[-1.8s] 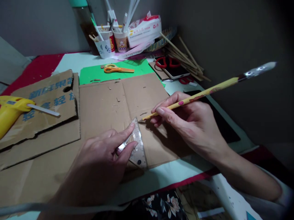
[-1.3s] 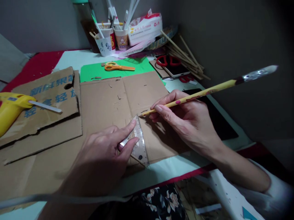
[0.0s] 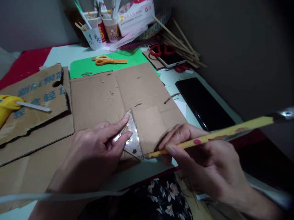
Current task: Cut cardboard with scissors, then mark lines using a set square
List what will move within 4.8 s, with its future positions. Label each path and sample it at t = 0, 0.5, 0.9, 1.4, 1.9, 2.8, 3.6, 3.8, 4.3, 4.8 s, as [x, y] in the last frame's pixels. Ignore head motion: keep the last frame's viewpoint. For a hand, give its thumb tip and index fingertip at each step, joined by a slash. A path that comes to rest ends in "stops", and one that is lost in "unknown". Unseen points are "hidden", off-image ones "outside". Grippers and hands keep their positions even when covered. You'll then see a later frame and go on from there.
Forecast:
yellow pencil: [223, 134] [173, 168] [174, 163] [174, 155] [173, 157] [175, 154] [175, 157] [172, 160] [143, 88] [149, 97]
clear triangular set square: [130, 139] [130, 139] [112, 143] [87, 148] [92, 143] [101, 140] stops
small cardboard strip: [124, 137] [124, 137] [119, 138] [117, 140] [117, 138] stops
right hand: [168, 149]/[173, 157] [172, 150]/[154, 141] [172, 155]/[155, 141] [172, 158]/[154, 139] [171, 156]/[153, 139] [173, 158]/[155, 140] [171, 159]/[155, 139] [170, 158]/[153, 139] [113, 98]/[114, 101] [114, 106]/[122, 110]

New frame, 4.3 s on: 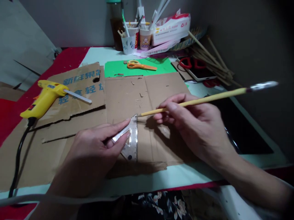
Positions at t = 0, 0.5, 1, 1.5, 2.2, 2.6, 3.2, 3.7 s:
yellow pencil: [204, 100] [201, 108] [206, 109] [210, 112] [227, 164] [223, 124] [211, 120] [223, 155]
right hand: [166, 103]/[163, 106] [156, 110]/[162, 115] [156, 110]/[162, 115] [156, 111]/[164, 116] [165, 160]/[172, 170] [165, 117]/[171, 124] [156, 115]/[160, 118] [162, 150]/[171, 162]

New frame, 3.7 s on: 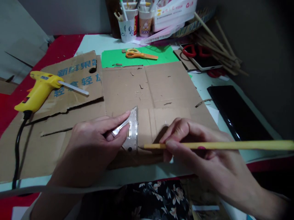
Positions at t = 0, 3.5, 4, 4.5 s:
yellow pencil: [230, 145] hidden hidden [204, 161]
clear triangular set square: [130, 133] [139, 110] stops

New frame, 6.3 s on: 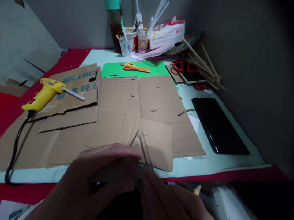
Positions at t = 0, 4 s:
yellow pencil: [198, 190] [161, 201]
clear triangular set square: [131, 171] [141, 145]
right hand: [149, 189]/[135, 181] [169, 172]/[152, 154]

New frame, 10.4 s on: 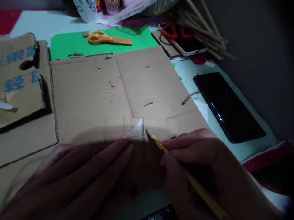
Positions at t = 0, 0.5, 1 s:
yellow pencil: [198, 186] [204, 188] [188, 168]
right hand: [172, 154]/[176, 171] [172, 153]/[177, 165] [185, 185]/[174, 177]

